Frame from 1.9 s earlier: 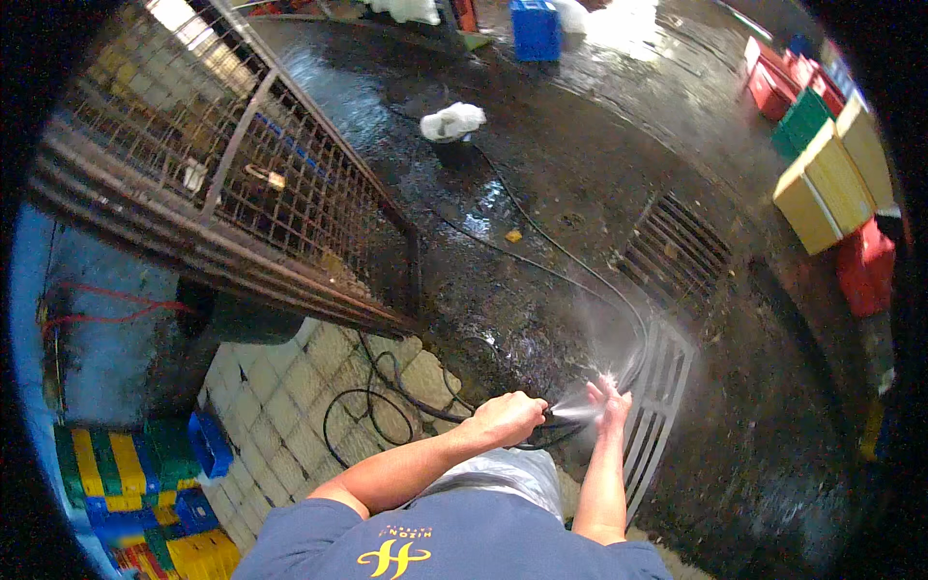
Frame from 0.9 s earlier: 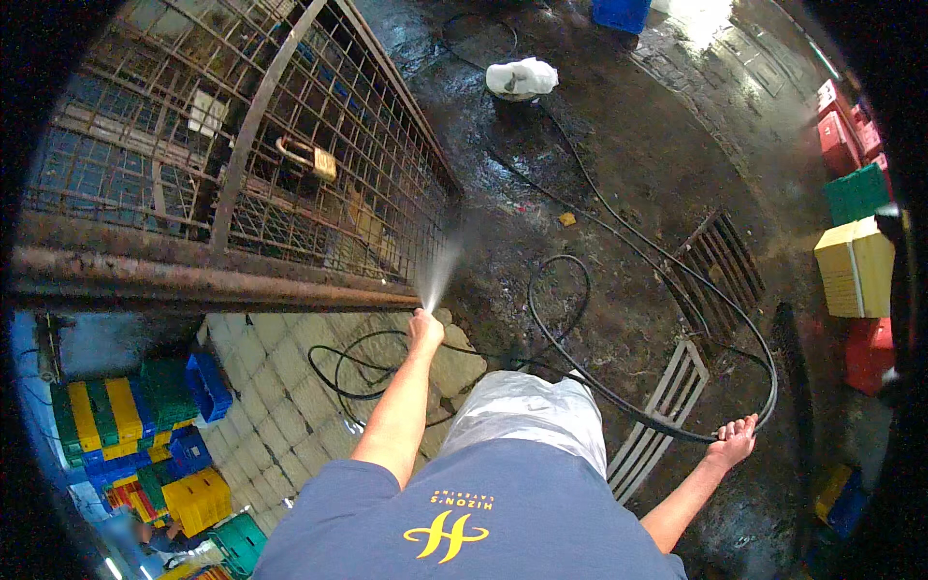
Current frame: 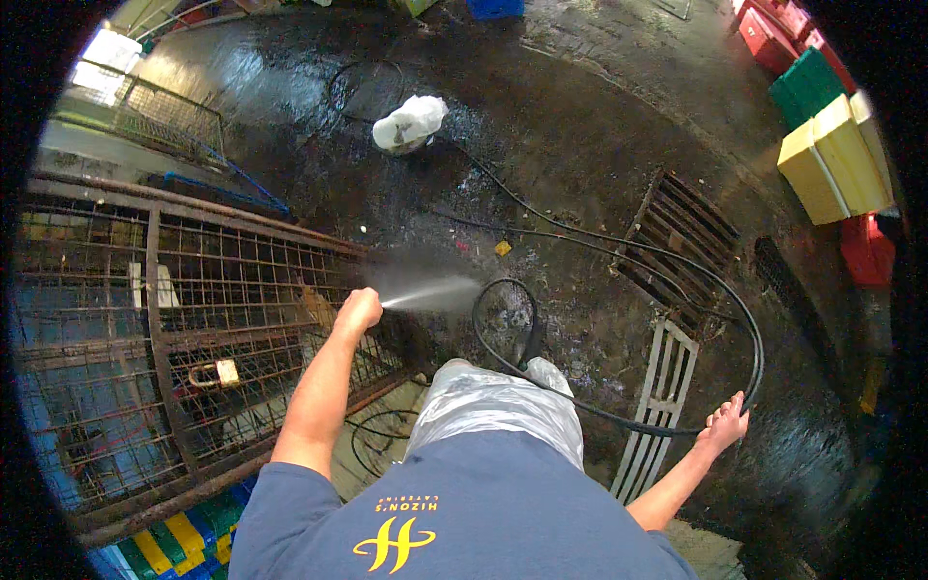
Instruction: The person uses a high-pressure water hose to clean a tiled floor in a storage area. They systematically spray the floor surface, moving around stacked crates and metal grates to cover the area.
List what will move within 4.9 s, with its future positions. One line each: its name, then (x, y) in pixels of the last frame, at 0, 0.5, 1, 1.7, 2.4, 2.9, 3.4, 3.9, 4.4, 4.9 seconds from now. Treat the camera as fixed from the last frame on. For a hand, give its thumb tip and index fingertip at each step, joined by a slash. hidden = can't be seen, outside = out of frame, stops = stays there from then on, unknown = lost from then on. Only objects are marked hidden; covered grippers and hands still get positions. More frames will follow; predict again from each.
black water hose with spray nozzle: (580, 405) (576, 386) (455, 284) (386, 206) (403, 224) (391, 210) (408, 232) (481, 306) (484, 301) (491, 310)
left hand: (370, 304)/(371, 303) (293, 174)/(295, 175) (236, 153)/(238, 155) (239, 195)/(241, 202) (256, 215)/(254, 221) (256, 184)/(257, 190) (295, 182)/(297, 187) (351, 186)/(355, 189) (304, 181)/(308, 181) (360, 185)/(363, 187)
right hand: (740, 393)/(737, 391) (736, 380)/(734, 381) (741, 405)/(741, 395) (763, 335)/(751, 333) (762, 335)/(754, 331) (766, 383)/(749, 365) (756, 374)/(733, 371) (747, 353)/(741, 354) (745, 375)/(736, 383) (740, 367)/(732, 380)

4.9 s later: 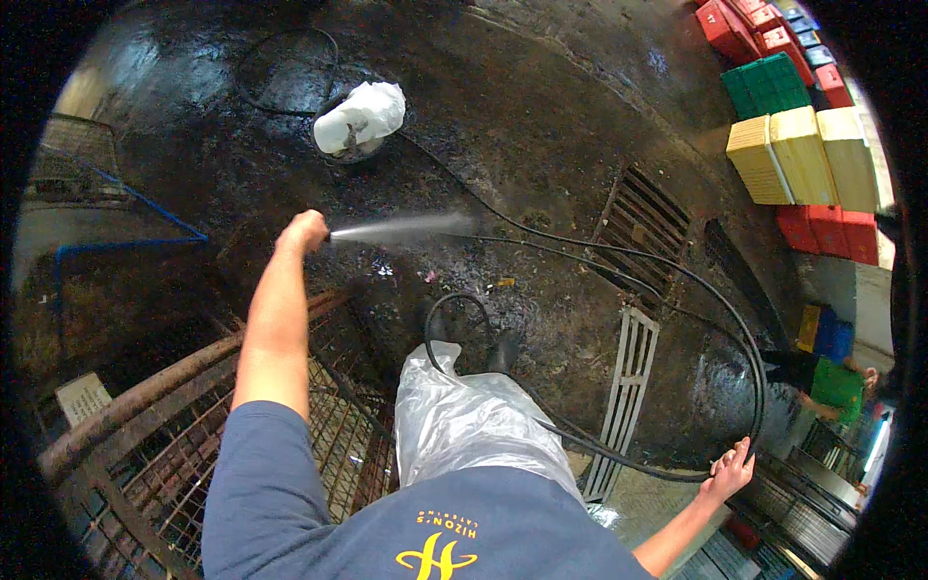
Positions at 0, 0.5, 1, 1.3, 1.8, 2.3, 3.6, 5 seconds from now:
black water hose with spray nozzle: (594, 448) (595, 451) (587, 448) (585, 450) (587, 449) (585, 449) (492, 535) (507, 527)
left hand: (318, 237)/(320, 237) (302, 316)/(301, 308) (355, 339)/(353, 336) (387, 349)/(384, 344) (355, 410)/(349, 406) (421, 468)/(419, 464) (306, 528)/(303, 521) (332, 523)/(329, 514)
right hand: (748, 440)/(740, 443) (747, 423)/(742, 421) (745, 408)/(742, 404) (744, 409)/(744, 403) (740, 396)/(737, 394) (731, 381)/(726, 388) (729, 421)/(723, 429) (747, 431)/(739, 437)

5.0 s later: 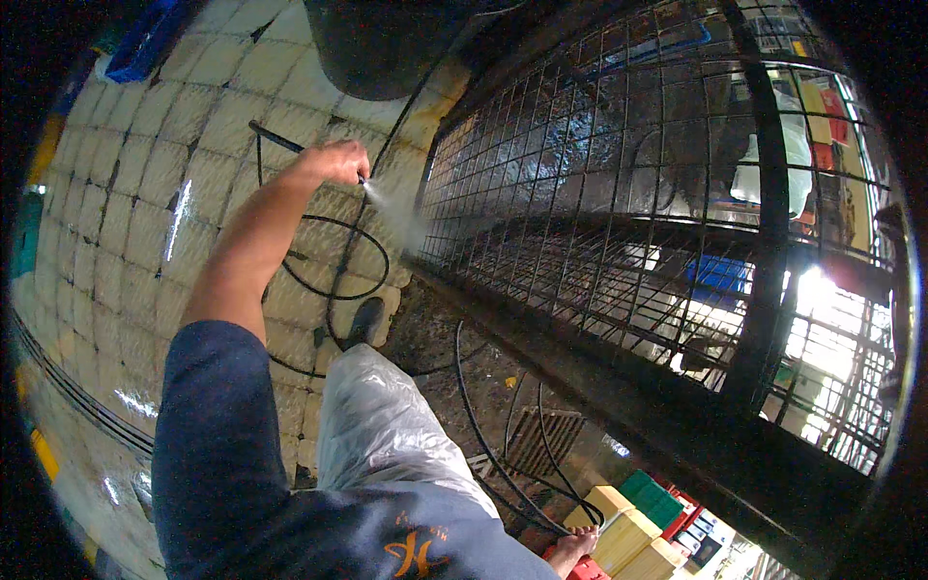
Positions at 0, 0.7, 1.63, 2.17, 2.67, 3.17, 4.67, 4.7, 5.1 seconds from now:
black water hose with spray nozzle: (471, 416) (467, 405) (479, 443) (481, 491) (493, 507) (536, 452) (539, 521) (544, 521) (626, 262)
left hand: (351, 177)/(362, 174) (368, 171)/(381, 172) (363, 274)/(368, 271) (444, 380)/(451, 370) (497, 409)/(501, 402) (522, 435)/(523, 430) (614, 274)/(611, 262) (625, 267)/(622, 256) (699, 195)/(693, 191)
right hand: (600, 525)/(593, 527) (599, 523)/(590, 526) (584, 511)/(578, 516) (551, 528)/(550, 528) (521, 492)/(520, 495) (515, 414)/(509, 410) (485, 514)/(478, 519) (486, 513)/(479, 519) (494, 500)/(484, 505)

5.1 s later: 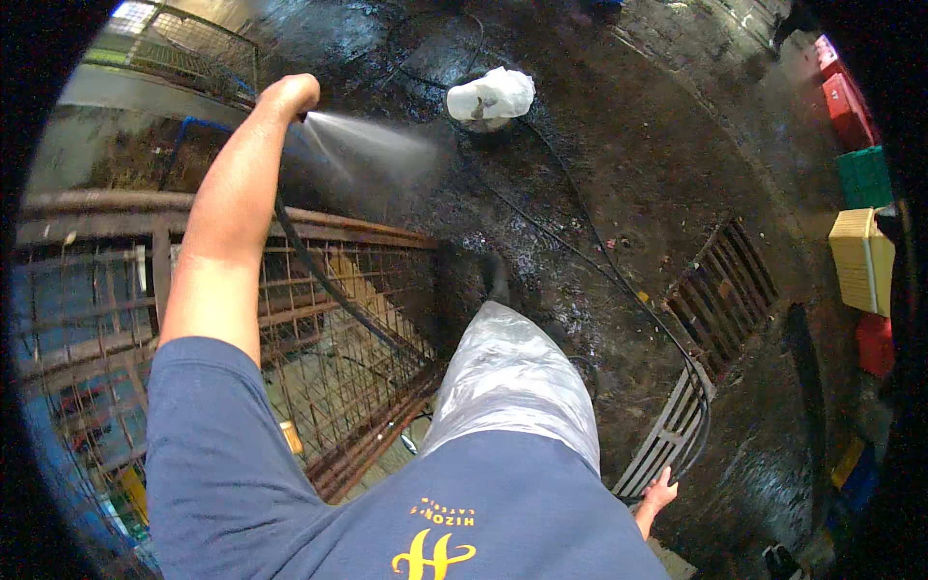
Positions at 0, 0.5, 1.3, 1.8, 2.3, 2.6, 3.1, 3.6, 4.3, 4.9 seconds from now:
black water hose with spray nozzle: (348, 306) (323, 206) (293, 204) (294, 194) (304, 213) (308, 212) (306, 232) (325, 246) (350, 199) (672, 309)
left hand: (298, 105)/(299, 110) (271, 119)/(267, 125) (244, 121)/(248, 126) (232, 161)/(230, 165) (264, 167)/(265, 171) (262, 171)/(264, 176) (251, 218)/(250, 222) (291, 211)/(291, 216) (342, 127)/(347, 130) (428, 104)/(434, 108)
right hand: (669, 466)/(670, 472) (679, 460)/(679, 471) (685, 359)/(695, 365) (702, 289)/(714, 301) (701, 250)/(711, 262) (706, 253)/(715, 264) (704, 242)/(714, 257) (705, 249)/(714, 262) (715, 277)/(720, 289) (730, 326)/(733, 338)

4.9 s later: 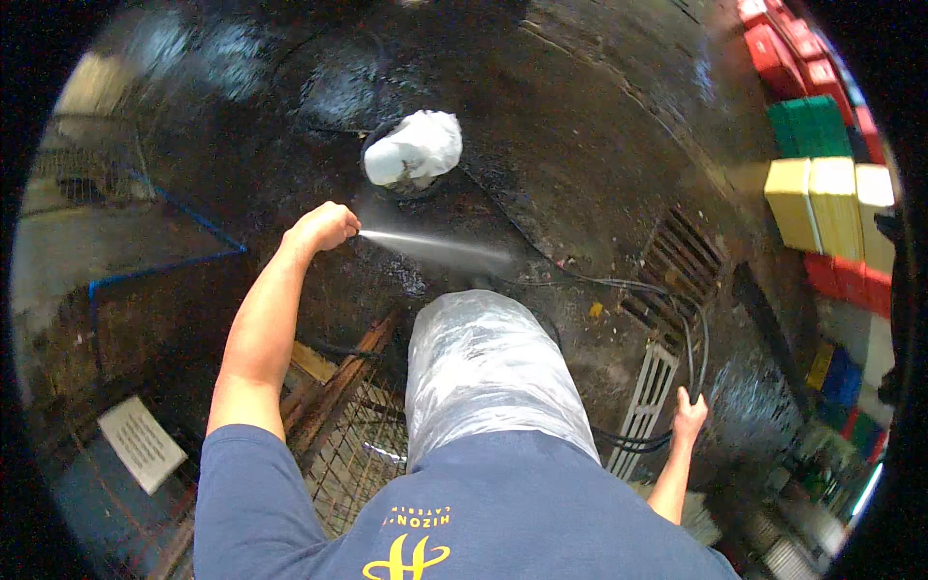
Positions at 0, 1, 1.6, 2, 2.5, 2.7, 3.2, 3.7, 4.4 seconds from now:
black water hose with spray nozzle: (631, 442) (653, 502) (641, 529) (609, 547) (590, 542) (589, 549) (539, 558) outside outside
left hand: (352, 233)/(359, 230) (394, 335)/(392, 327) (417, 414)/(415, 403) (468, 502)/(463, 490) (462, 542)/(455, 534) (464, 550)/(459, 542) outside/(424, 578) outside outside
right hand: (681, 391)/(684, 393) (729, 460)/(734, 456) (711, 492)/(709, 493) (645, 537)/(648, 531) (617, 532)/(619, 531) (622, 536)/(623, 535) (517, 566)/(519, 565) outside (455, 505)/(454, 497)

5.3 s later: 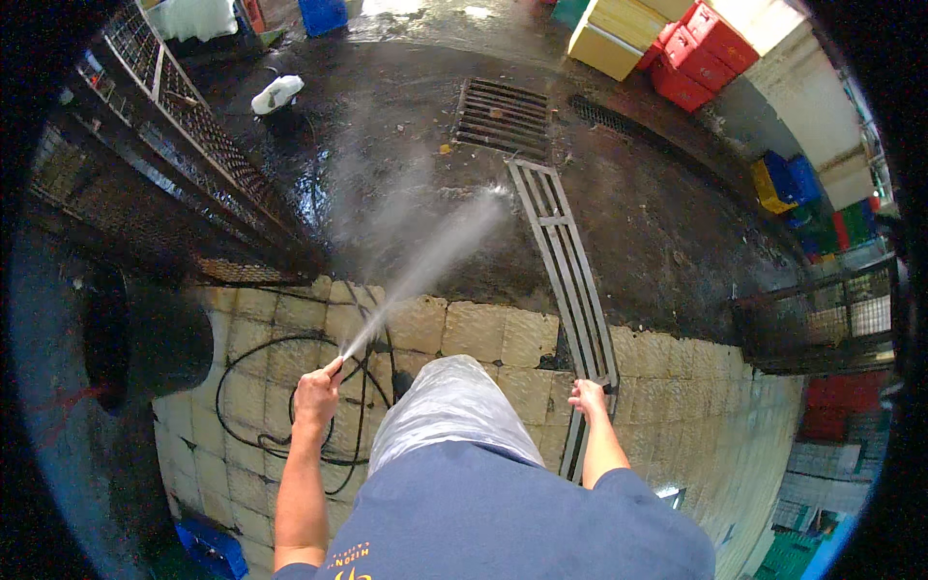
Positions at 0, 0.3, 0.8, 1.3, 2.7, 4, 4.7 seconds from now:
black water hose with spray nozzle: (341, 355) (347, 354) (319, 334) (357, 279) (286, 335) (308, 145) (277, 148)
left hand: (340, 377)/(341, 359) (354, 368)/(356, 351) (310, 335)/(309, 321) (353, 280)/(354, 265) (306, 254)/(308, 251) (301, 116)/(298, 122) (276, 123)/(275, 129)
right hand: (578, 380)/(573, 385) (563, 403)/(559, 404) (548, 374)/(543, 377) (521, 287)/(517, 293) (367, 266)/(363, 270) (366, 111)/(374, 124) (465, 174)/(468, 183)

